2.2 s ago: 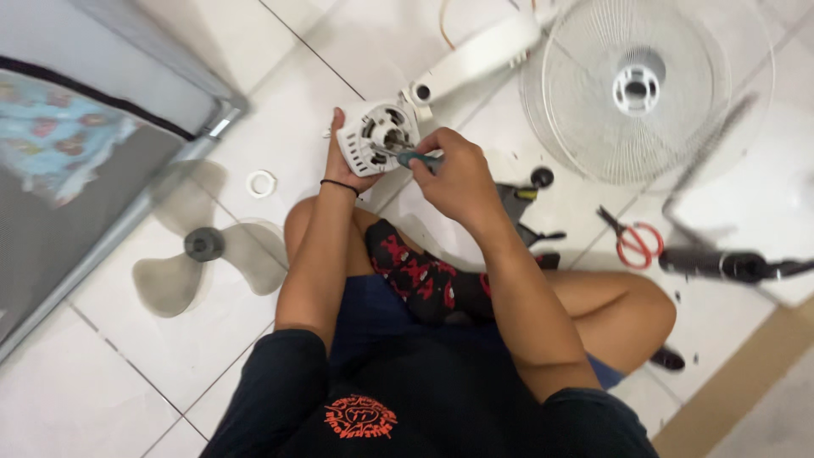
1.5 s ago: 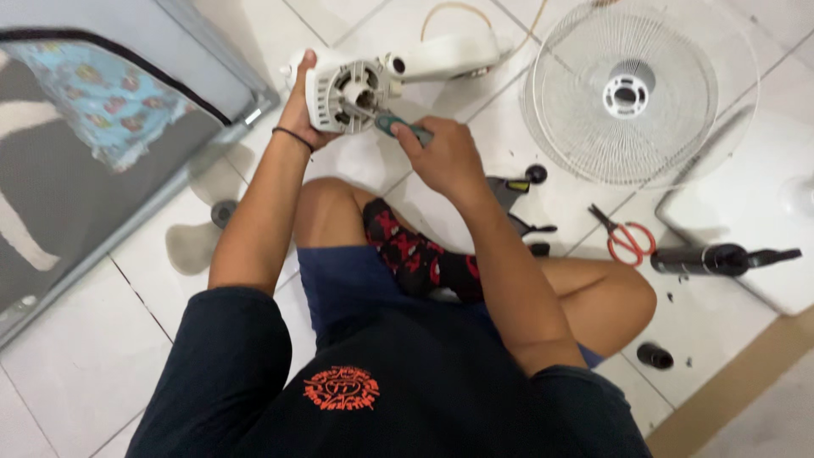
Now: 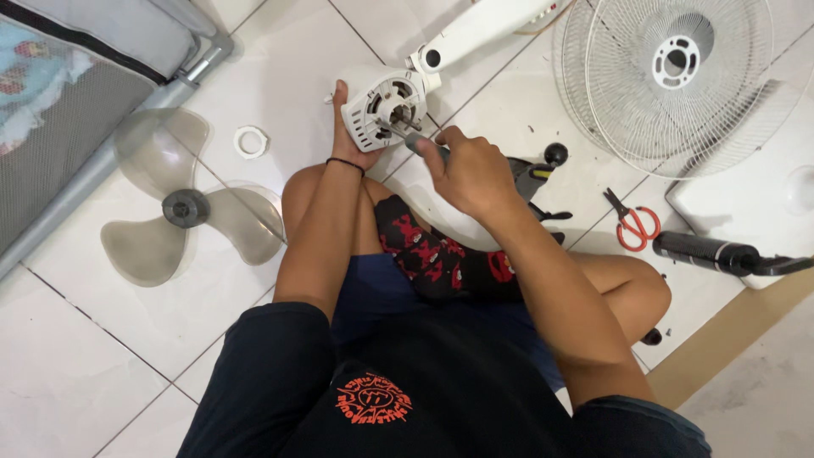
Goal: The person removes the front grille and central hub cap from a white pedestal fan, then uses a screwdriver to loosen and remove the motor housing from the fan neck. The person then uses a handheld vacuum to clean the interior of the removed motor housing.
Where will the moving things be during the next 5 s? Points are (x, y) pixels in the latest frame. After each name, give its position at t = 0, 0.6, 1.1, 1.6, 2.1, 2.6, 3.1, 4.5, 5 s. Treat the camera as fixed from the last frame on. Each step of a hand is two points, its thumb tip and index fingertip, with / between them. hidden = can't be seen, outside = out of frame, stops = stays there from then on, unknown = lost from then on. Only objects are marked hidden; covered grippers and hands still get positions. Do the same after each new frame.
white fan motor head with neck: (382, 106) (396, 93) (392, 90) (391, 91) (394, 91) stops
teal-handled screwdriver: (416, 141) (427, 127) (426, 129) (426, 131) (431, 128) stops
right hand: (422, 148)/(441, 143) (429, 148)/(441, 125) (428, 152)/(448, 120) (435, 157)/(454, 116) (427, 151)/(460, 111) (433, 161)/(459, 127) (429, 154)/(466, 120) (441, 157)/(455, 120) (441, 151)/(462, 121)

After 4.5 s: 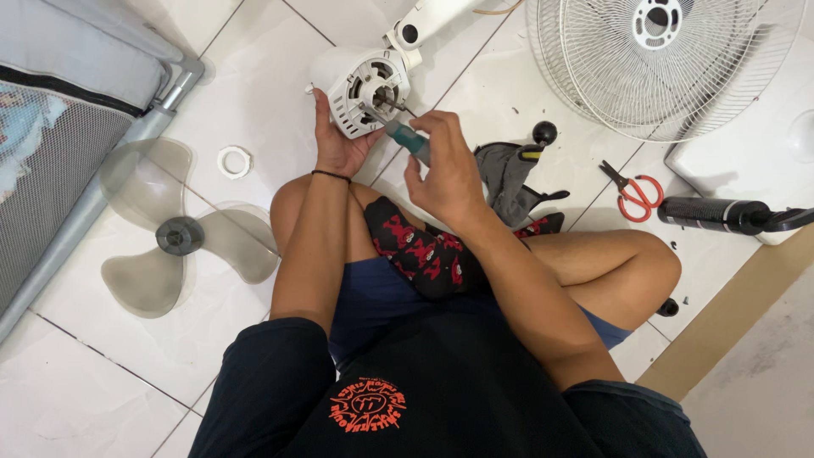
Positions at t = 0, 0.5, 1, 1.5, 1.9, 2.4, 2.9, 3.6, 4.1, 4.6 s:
teal-handled screwdriver: (397, 130) (400, 129) (401, 130) (401, 128) (405, 129) (404, 128) (401, 123) (389, 145) (397, 135) (394, 139)
right hand: (409, 157)/(416, 118) (410, 149)/(425, 116) (407, 143)/(429, 115) (406, 135)/(432, 120) (419, 154)/(433, 99) (413, 142)/(437, 90) (411, 125)/(442, 91) (408, 145)/(414, 134) (410, 141)/(444, 106) (399, 155)/(417, 126)

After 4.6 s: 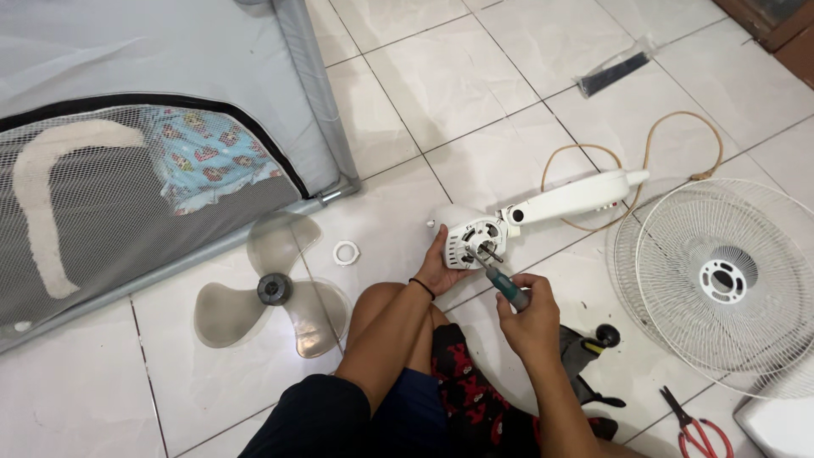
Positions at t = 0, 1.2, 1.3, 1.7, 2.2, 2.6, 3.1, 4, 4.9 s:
teal-handled screwdriver: (499, 279) (498, 278) (500, 280) (510, 265) (506, 266) (509, 264) (509, 265) (506, 267) (516, 274)
right hand: (498, 292)/(520, 277) (503, 292)/(532, 274) (502, 294)/(529, 273) (520, 282)/(539, 264) (517, 271)/(543, 261) (512, 273)/(535, 260) (521, 280)/(545, 262) (521, 269)/(545, 263) (536, 280)/(544, 277)

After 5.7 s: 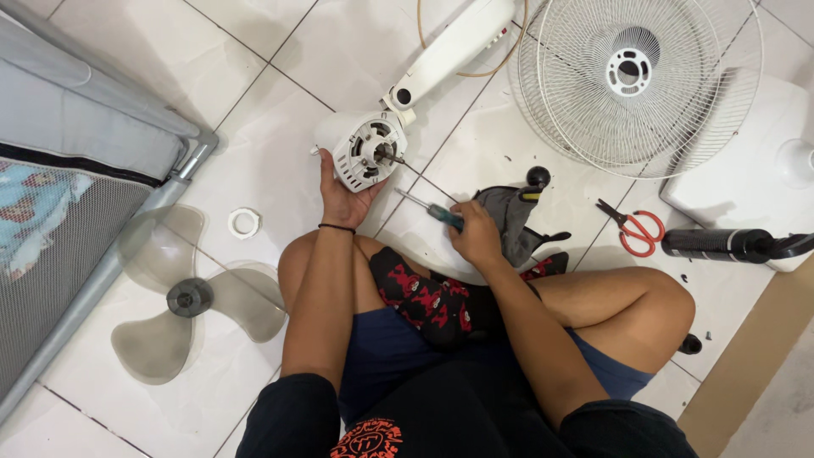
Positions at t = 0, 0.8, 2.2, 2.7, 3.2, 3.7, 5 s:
teal-handled screwdriver: (435, 211) hidden (434, 225) (433, 225) (441, 224) (427, 196) (420, 186)
right hand: (449, 224)/(454, 209) (369, 162)/(368, 159) (451, 200)/(455, 196) (451, 229)/(459, 218) (447, 236)/(460, 225) (439, 213)/(443, 196) (430, 192)/(429, 195)

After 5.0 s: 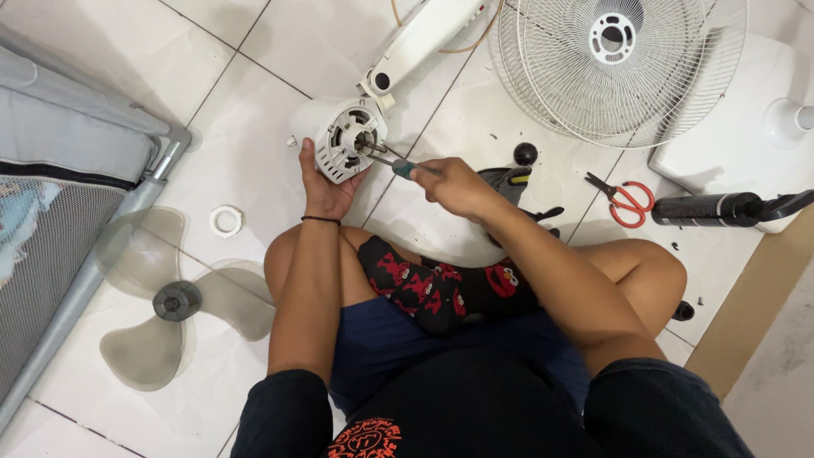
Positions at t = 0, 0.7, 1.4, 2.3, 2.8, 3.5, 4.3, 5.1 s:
right hand: (413, 173)/(413, 177) (408, 163)/(428, 148) (406, 168)/(425, 151) (413, 182)/(423, 160) (410, 171)/(424, 157) (412, 171)/(426, 152) (414, 171)/(431, 148) (421, 175)/(432, 137)

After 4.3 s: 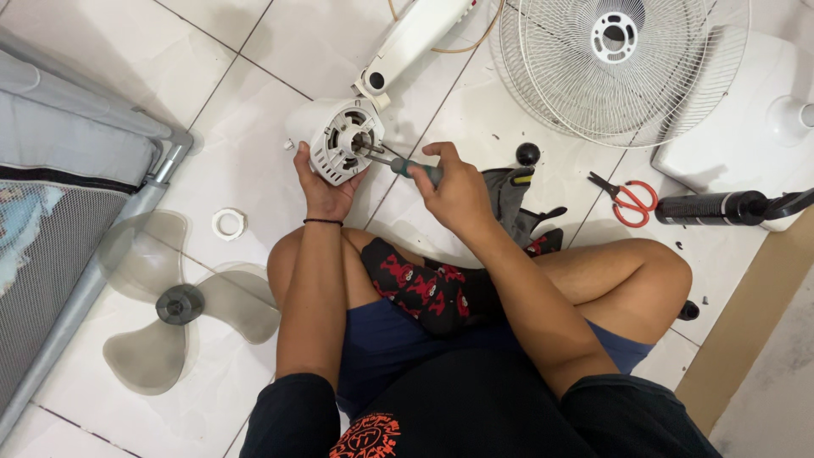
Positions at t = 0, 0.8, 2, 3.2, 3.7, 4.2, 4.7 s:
right hand: (413, 173)/(430, 150) (420, 178)/(430, 140) (417, 181)/(434, 142) (415, 177)/(442, 134) (422, 170)/(440, 142) (422, 161)/(441, 150) (417, 183)/(428, 152)

